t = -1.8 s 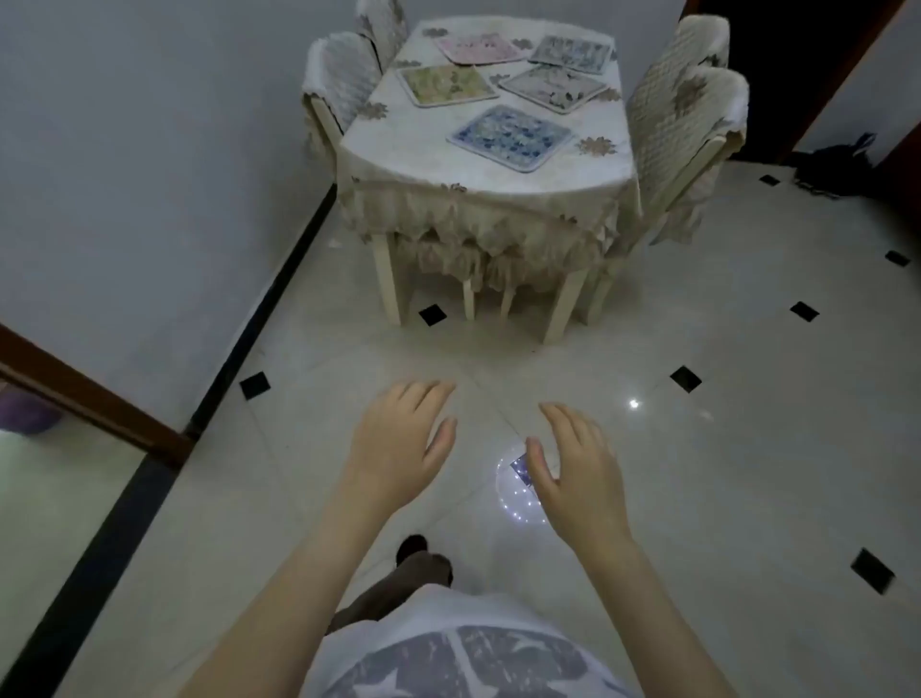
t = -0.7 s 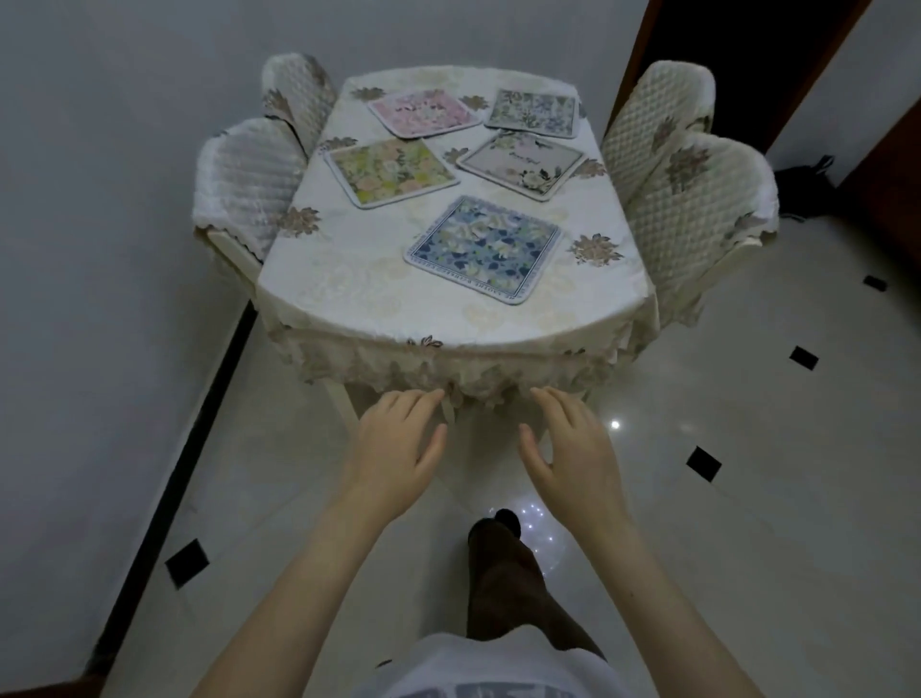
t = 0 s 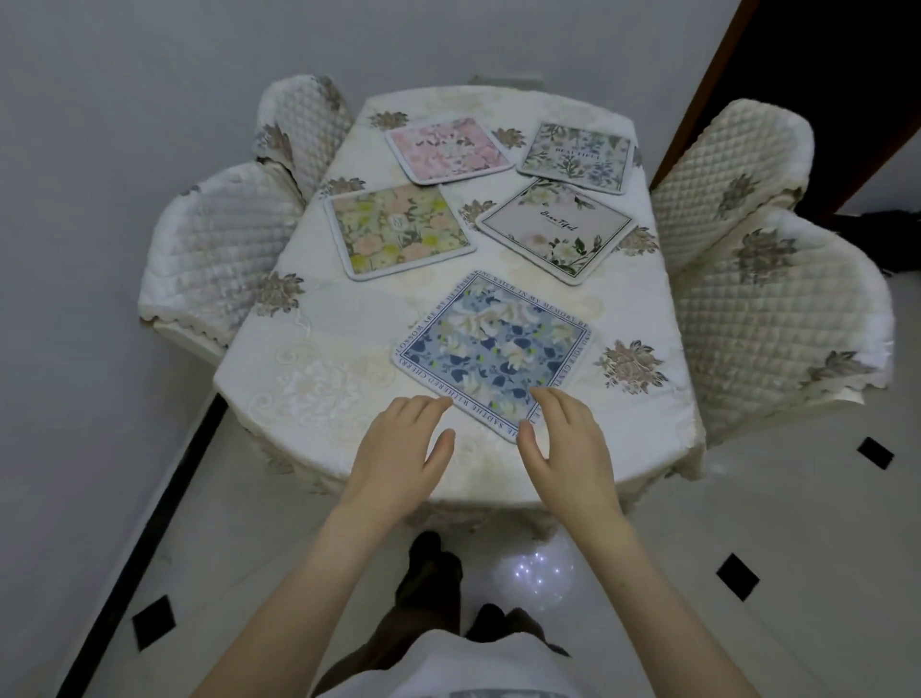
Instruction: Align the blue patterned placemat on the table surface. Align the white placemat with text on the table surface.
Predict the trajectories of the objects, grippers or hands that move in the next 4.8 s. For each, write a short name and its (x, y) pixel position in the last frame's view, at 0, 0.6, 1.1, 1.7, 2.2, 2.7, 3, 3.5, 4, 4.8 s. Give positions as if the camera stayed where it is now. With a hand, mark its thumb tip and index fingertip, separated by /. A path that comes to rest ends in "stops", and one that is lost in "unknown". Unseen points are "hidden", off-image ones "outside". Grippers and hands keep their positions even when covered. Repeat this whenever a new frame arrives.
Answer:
blue patterned placemat: (494, 350) (494, 347) (486, 358) (467, 404) (467, 410) stops
left hand: (447, 428)/(448, 399) (440, 340)/(422, 312) (403, 347)/(397, 344) (381, 426)/(375, 431) (417, 440)/(417, 403) (432, 390)/(434, 378) (495, 333)/(495, 334) (701, 445)/(709, 420) (889, 455)/(868, 426) (856, 277)/(818, 268)
right hand: (525, 423)/(532, 393) (515, 363)/(556, 353) (556, 384)/(564, 380) (548, 417)/(551, 411) (500, 438)/(507, 405) (492, 386)/(504, 371) (552, 354)/(561, 339) (745, 471)/(757, 451) outside (880, 280)/(860, 265)

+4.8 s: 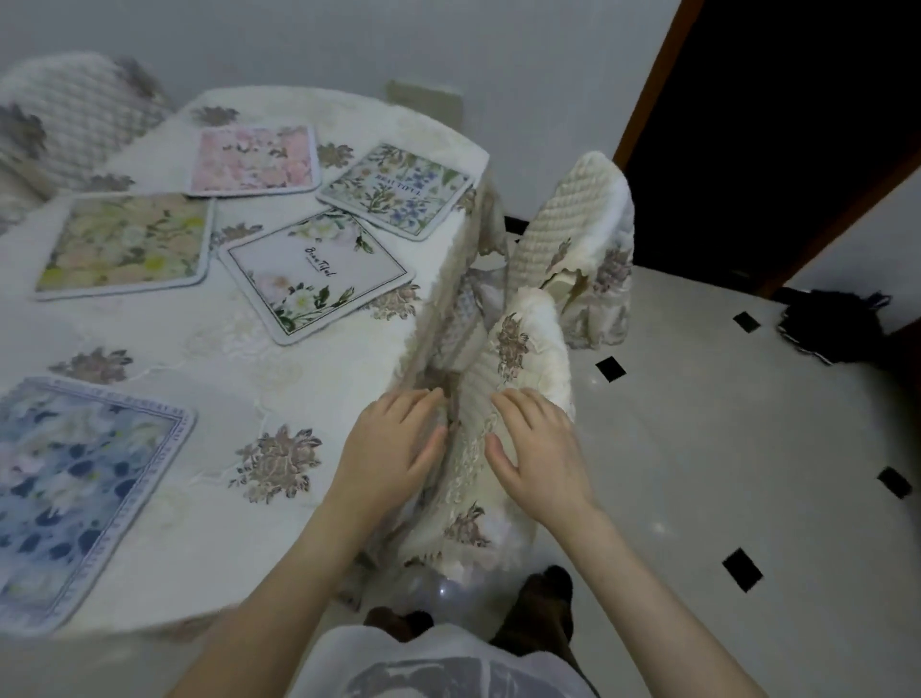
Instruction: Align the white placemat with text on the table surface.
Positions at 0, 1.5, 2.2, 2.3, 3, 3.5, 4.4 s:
white placemat with script text: (315, 271) (319, 259) (314, 284) (308, 295) (307, 355) stops
left hand: (442, 425)/(437, 395) (324, 295)/(290, 289) (281, 332)/(268, 332) (285, 347)/(271, 347) (323, 425)/(304, 429) (347, 391)/(323, 387) (537, 201)/(509, 198)
right hand: (490, 431)/(493, 401) (376, 258)/(364, 241) (376, 272)/(377, 255) (373, 279)/(371, 262) (376, 319)/(361, 303) (376, 339)/(353, 331) (551, 190)/(532, 185)

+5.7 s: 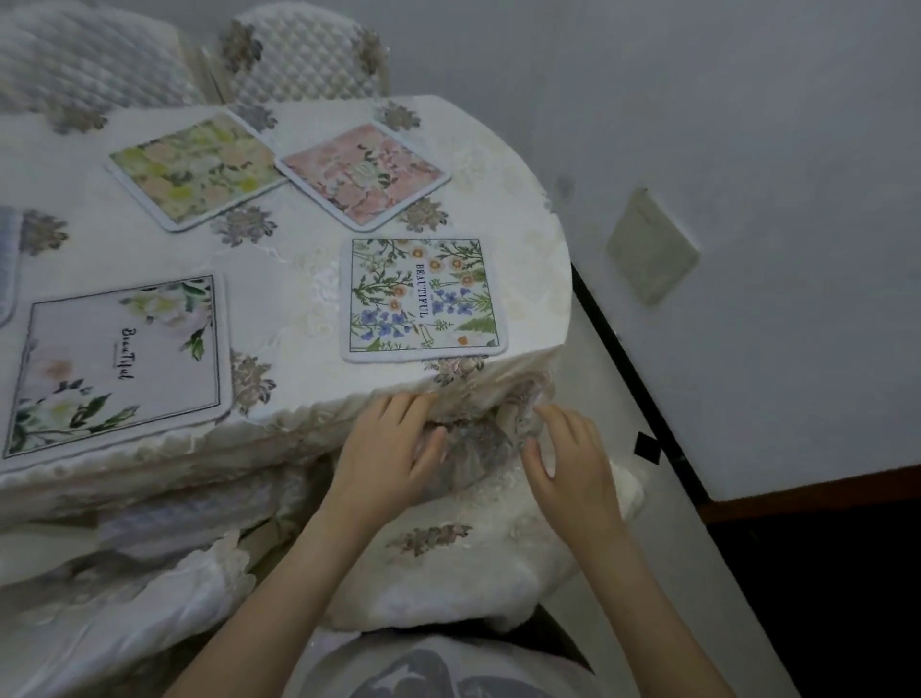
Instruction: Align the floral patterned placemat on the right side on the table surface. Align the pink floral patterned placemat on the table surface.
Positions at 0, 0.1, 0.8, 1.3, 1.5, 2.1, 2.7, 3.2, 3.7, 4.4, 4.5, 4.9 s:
left hand: (441, 425)/(434, 401) (432, 414)/(425, 393) (378, 326)/(357, 311) (361, 342)/(340, 336) (363, 355)/(341, 352) (391, 359)/(383, 338) (417, 291)/(411, 275) (557, 420)/(545, 377) (775, 485)/(739, 446) (696, 284)/(668, 267) (680, 248)/(652, 236) (624, 203)/(596, 197)
right hand: (530, 440)/(534, 411) (520, 420)/(520, 392) (460, 309)/(461, 288) (456, 330)/(473, 307) (456, 332)/(466, 308) (454, 339)/(447, 319) (493, 290)/(496, 264) (649, 433)/(652, 399) (849, 479)/(837, 439) (743, 283)/(729, 267) (727, 247)/(716, 233) (659, 192)/(645, 181)

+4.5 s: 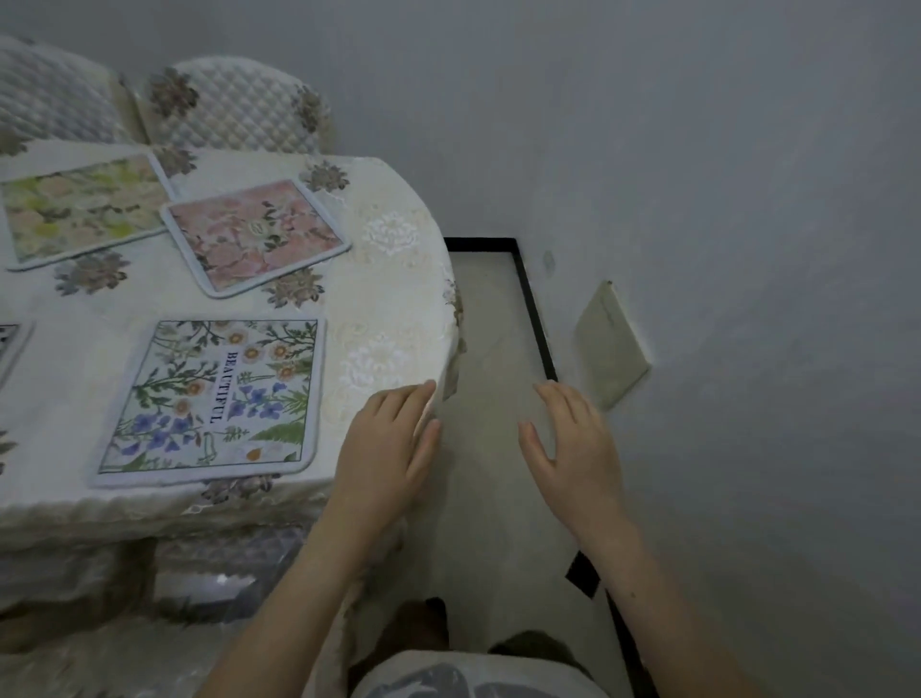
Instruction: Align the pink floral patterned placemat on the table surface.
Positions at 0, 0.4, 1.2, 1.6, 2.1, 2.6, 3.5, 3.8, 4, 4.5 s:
pink floral placemat: (256, 235) (256, 235) (256, 235) (256, 235) (256, 235) (259, 232) (271, 240) (265, 218) (261, 208) (261, 200)
left hand: (437, 417)/(431, 385) (421, 331)/(407, 315) (455, 209)/(432, 206) (399, 181)/(379, 184) (337, 167)/(318, 173) (286, 199)/(257, 214) (302, 224)/(285, 230) (286, 209)/(269, 211) (279, 201)/(261, 204) (277, 182)/(256, 190)
right hand: (525, 418)/(536, 390) (488, 319)/(488, 300) (485, 189)/(469, 184) (420, 160)/(406, 152) (343, 140)/(325, 135) (269, 154)/(247, 150) (287, 177)/(271, 174) (290, 158)/(279, 155) (291, 154)/(286, 152) (287, 153)/(275, 154)

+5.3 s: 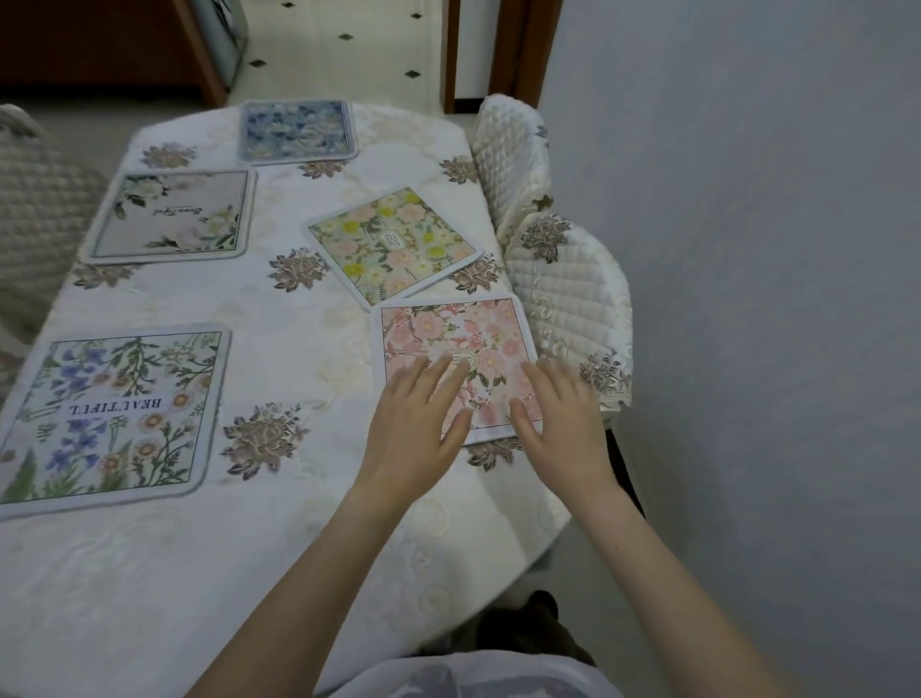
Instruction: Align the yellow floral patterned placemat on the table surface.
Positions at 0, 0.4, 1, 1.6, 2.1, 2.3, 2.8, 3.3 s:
yellow floral placemat: (391, 243) (391, 243) (391, 243) (391, 243) (392, 245) (392, 245) (406, 221) (411, 203)
left hand: (465, 405)/(462, 360) (558, 417)/(541, 378) (573, 335)/(545, 309) (456, 252)/(423, 223) (412, 283)/(360, 270) (410, 283)/(373, 268) (416, 257)/(376, 232) (420, 235)/(377, 213)
right hand: (516, 399)/(525, 365) (606, 398)/(598, 367) (597, 318)/(579, 289) (485, 237)/(472, 215) (448, 272)/(422, 254) (441, 271)/(418, 253) (438, 247)/(422, 227) (439, 230)/(426, 209)

